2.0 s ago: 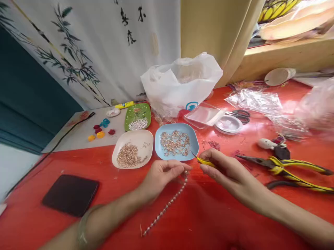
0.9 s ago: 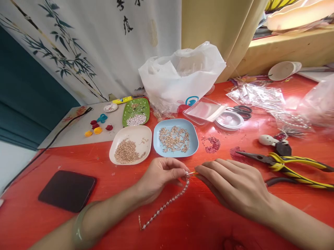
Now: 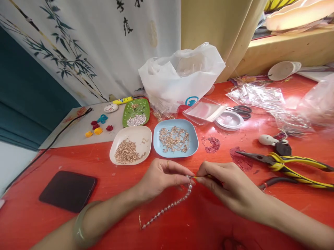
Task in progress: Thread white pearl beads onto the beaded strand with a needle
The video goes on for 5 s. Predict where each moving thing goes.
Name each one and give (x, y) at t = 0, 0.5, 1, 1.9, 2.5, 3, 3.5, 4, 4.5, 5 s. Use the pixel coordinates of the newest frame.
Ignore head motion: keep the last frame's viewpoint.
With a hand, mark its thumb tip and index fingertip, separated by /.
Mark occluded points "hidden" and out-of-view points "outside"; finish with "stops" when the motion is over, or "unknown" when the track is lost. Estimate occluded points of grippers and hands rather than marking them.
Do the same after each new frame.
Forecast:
pearl bead strand with gold chain: (169, 207) (169, 211) (167, 210) (163, 213) (161, 214) (165, 213) (164, 211) (166, 213) (166, 212) (167, 210)
yellow tweezers: (198, 177) (199, 184) (200, 185) (198, 188) (199, 193) (203, 170) (205, 173) (208, 168) (209, 167) (211, 167)
left hand: (191, 180)/(193, 175) (190, 185)/(193, 183) (192, 179)/(191, 172) (195, 188)/(193, 183) (193, 185)/(187, 175) (191, 180)/(187, 169) (191, 178)/(185, 174) (191, 179)/(193, 176) (190, 180)/(193, 179) (190, 178)/(191, 179)
right hand: (201, 177)/(205, 187) (200, 184)/(208, 195) (203, 183)/(207, 194) (206, 189)/(203, 193) (206, 202)/(207, 206) (203, 173)/(199, 175) (193, 176)/(203, 186) (197, 170)/(203, 181) (198, 169)/(203, 181) (199, 167)/(205, 179)

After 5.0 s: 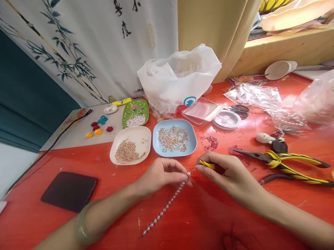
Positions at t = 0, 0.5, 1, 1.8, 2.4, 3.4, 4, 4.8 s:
pearl bead strand with gold chain: (166, 207) (166, 206) (165, 205) (158, 217) (160, 208) (160, 206) (162, 206) (163, 205)
yellow tweezers: (208, 165) (208, 165) (209, 166) (205, 171) (208, 171) (208, 176) (196, 163) (194, 167)
left hand: (189, 176)/(189, 177) (188, 175)/(189, 177) (186, 171)/(184, 174) (184, 180)/(188, 182) (186, 175)/(188, 175) (184, 164)/(191, 171) (186, 170)/(184, 168) (187, 170)/(185, 168)
right hand: (197, 165)/(203, 177) (197, 166)/(202, 176) (199, 168)/(199, 174) (195, 173)/(192, 182) (197, 173)/(190, 180) (203, 174)/(196, 177) (200, 165)/(196, 172) (197, 167)/(196, 172)

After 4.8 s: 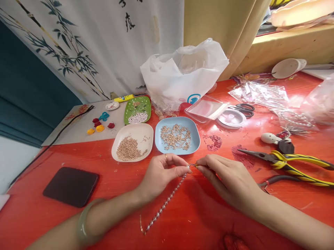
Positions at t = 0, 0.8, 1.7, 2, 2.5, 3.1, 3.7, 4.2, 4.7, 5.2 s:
pearl bead strand with gold chain: (165, 203) (168, 202) (168, 201) (168, 201) (167, 198) (165, 200) (171, 204) (170, 204) (171, 203) (172, 203)
left hand: (190, 168)/(188, 166) (187, 163)/(192, 169) (189, 165)/(192, 169) (190, 164)/(192, 169) (187, 161)/(188, 164) (187, 162)/(187, 155) (186, 160)/(187, 165) (189, 168)/(186, 164) (191, 169)/(186, 166) (191, 170)/(189, 165)
right hand: (201, 165)/(199, 171) (202, 166)/(201, 174) (195, 167)/(197, 180) (197, 167)/(197, 179) (201, 161)/(197, 169) (197, 172)/(196, 169) (199, 173)/(199, 173) (200, 170)/(200, 171) (202, 173)/(198, 172) (202, 170)/(202, 176)

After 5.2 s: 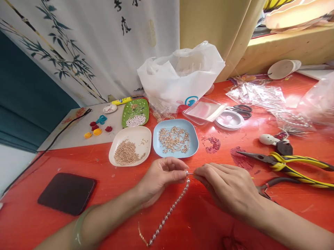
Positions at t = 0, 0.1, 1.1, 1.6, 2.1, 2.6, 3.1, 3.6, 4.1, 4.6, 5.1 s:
pearl bead strand with gold chain: (171, 210) (170, 210) (166, 220) (167, 222) (165, 220) (173, 216) (174, 219) (174, 215) (173, 217) (167, 216) (168, 217)
yellow tweezers: (194, 174) (194, 174) (198, 191) (200, 197) (199, 184) (197, 183) (197, 180) (197, 174) (196, 178) (196, 176) (200, 169)
left hand: (189, 174)/(187, 169) (190, 174)/(188, 170) (196, 189)/(194, 185) (200, 195)/(195, 191) (195, 184)/(194, 202) (194, 184)/(194, 189) (190, 181)/(188, 185) (188, 180)/(187, 182) (188, 182)/(187, 185) (186, 178)/(184, 180) (188, 181)/(185, 182)
right hand: (200, 174)/(200, 180) (199, 174)/(201, 180) (206, 183)/(207, 197) (214, 194)/(208, 204) (212, 189)/(204, 188) (207, 190)/(203, 188) (207, 182)/(203, 184) (202, 175)/(204, 180) (199, 176)/(202, 183) (196, 175)/(202, 185) (200, 170)/(197, 173)

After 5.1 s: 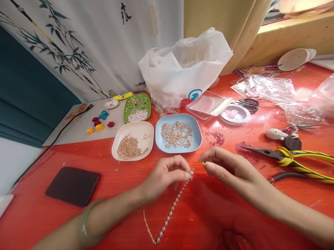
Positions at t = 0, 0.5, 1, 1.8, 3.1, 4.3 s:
pearl bead strand with gold chain: (172, 210) (171, 211) (173, 213) (167, 221) (163, 216) (162, 217)
yellow tweezers: (204, 164) (211, 171) (201, 165) (196, 174) stops
left hand: (191, 175)/(189, 176) (190, 180)/(186, 184) (182, 172)/(183, 179) (182, 173)/(187, 180) (183, 175)/(186, 181) (185, 176)/(188, 183)
right hand: (204, 164)/(201, 168) (204, 171)/(205, 179) (205, 166)/(199, 169) (201, 173)/(198, 184) (199, 174)/(201, 187) (205, 177)/(201, 184)

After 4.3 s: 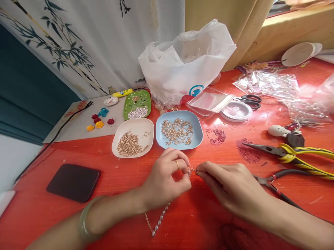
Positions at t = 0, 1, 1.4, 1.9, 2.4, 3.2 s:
pearl bead strand with gold chain: (163, 213) (171, 202) (170, 200) (170, 202) (171, 205) (180, 204)
yellow tweezers: (196, 170) (200, 163) (199, 164) (199, 163) (199, 166) (212, 167)
left hand: (186, 173)/(189, 180) (192, 165)/(195, 166) (191, 163)/(193, 162) (190, 163)/(190, 167) (190, 168)/(189, 171) (195, 166)/(191, 169)
right hand: (206, 173)/(202, 181) (200, 163)/(200, 176) (202, 164)/(202, 176) (201, 165)/(201, 177) (206, 167)/(205, 173) (200, 170)/(193, 170)

